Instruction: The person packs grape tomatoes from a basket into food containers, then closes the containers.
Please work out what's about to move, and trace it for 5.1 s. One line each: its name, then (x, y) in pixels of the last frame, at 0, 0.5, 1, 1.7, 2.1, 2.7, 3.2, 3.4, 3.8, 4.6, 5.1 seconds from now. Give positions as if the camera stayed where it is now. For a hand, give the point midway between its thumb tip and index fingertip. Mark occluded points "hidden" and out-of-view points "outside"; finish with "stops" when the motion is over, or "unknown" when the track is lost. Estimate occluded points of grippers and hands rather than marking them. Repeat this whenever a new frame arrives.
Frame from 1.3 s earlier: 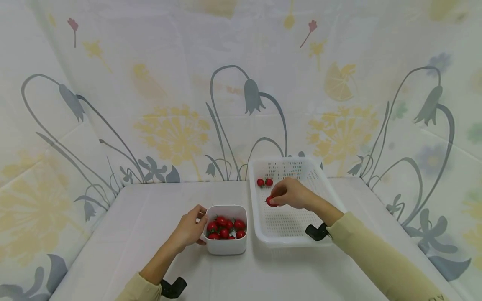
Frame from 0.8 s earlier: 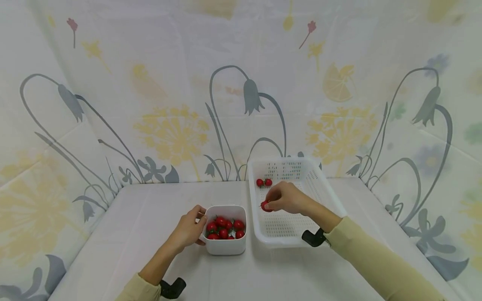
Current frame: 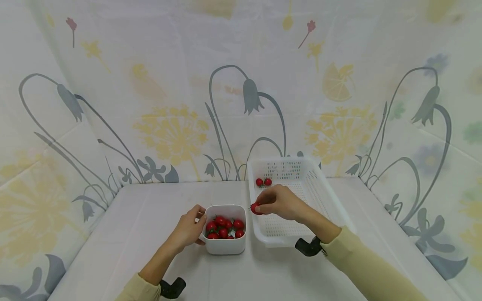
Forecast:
red grape tomato: (255, 208) (245, 211) (231, 215) (225, 220) hidden hidden hidden hidden hidden hidden hidden
right hand: (257, 208) (247, 210) (233, 214) (222, 227) (222, 230) (222, 228) (230, 215) (236, 212) (248, 206) (274, 183) (281, 178)

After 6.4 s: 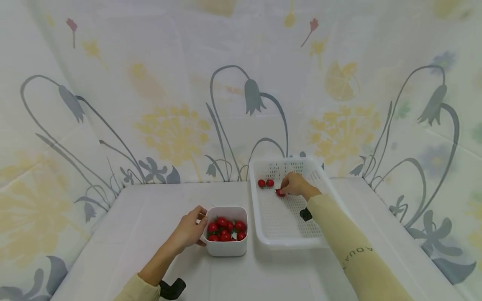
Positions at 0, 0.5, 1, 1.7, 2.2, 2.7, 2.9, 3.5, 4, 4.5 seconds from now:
red grape tomato: (280, 192) (279, 194) (278, 192) (274, 194) (268, 199) (264, 201) (262, 201) (256, 204) (246, 211) (238, 220)
right hand: (283, 191) (280, 193) (279, 192) (275, 193) (269, 198) (266, 200) (265, 200) (258, 203) (248, 211) (240, 219)

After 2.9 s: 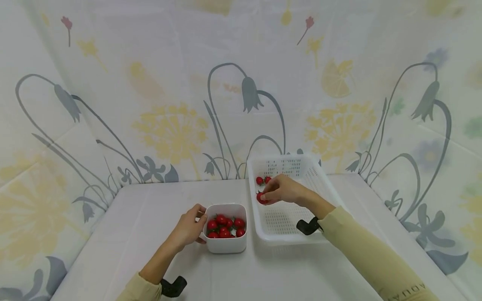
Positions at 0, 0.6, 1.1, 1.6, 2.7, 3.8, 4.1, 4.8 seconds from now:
red grape tomato: (261, 197) (255, 201) (245, 207) (237, 217) hidden hidden hidden hidden
right hand: (264, 197) (257, 200) (247, 208) (239, 216) (222, 229) (240, 209) (250, 199) (267, 174)

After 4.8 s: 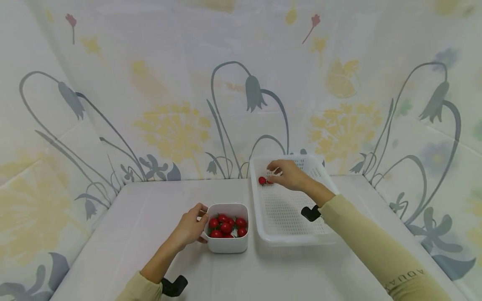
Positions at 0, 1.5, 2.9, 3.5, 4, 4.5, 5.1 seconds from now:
red grape tomato: (270, 181) (270, 181) (267, 195) (265, 196) (267, 198) (268, 199) (262, 203)
right hand: (269, 175) (272, 181) (267, 194) (266, 195) (268, 197) (268, 199) (264, 202)

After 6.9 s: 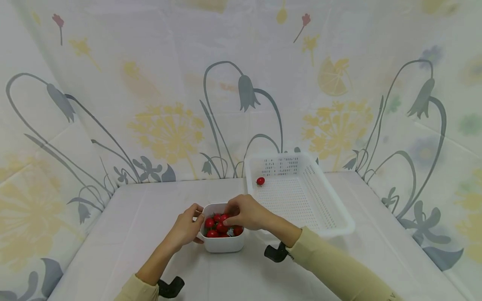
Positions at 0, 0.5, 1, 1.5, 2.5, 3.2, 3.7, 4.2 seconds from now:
red grape tomato: (225, 219) (215, 224) hidden hidden hidden hidden hidden hidden
right hand: (226, 219) (214, 224) (222, 230) (221, 222) (251, 207) (268, 190) (271, 181) (270, 177)

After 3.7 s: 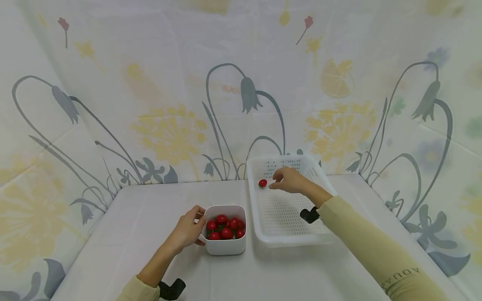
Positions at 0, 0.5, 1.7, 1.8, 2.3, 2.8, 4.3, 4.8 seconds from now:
red grape tomato: (263, 183) (263, 183) (259, 183) (259, 183) (260, 186) (260, 186) (260, 192) (260, 195)
right hand: (273, 183) (273, 179) (261, 182) (261, 182) (259, 184) (260, 184) (262, 192) (262, 195)

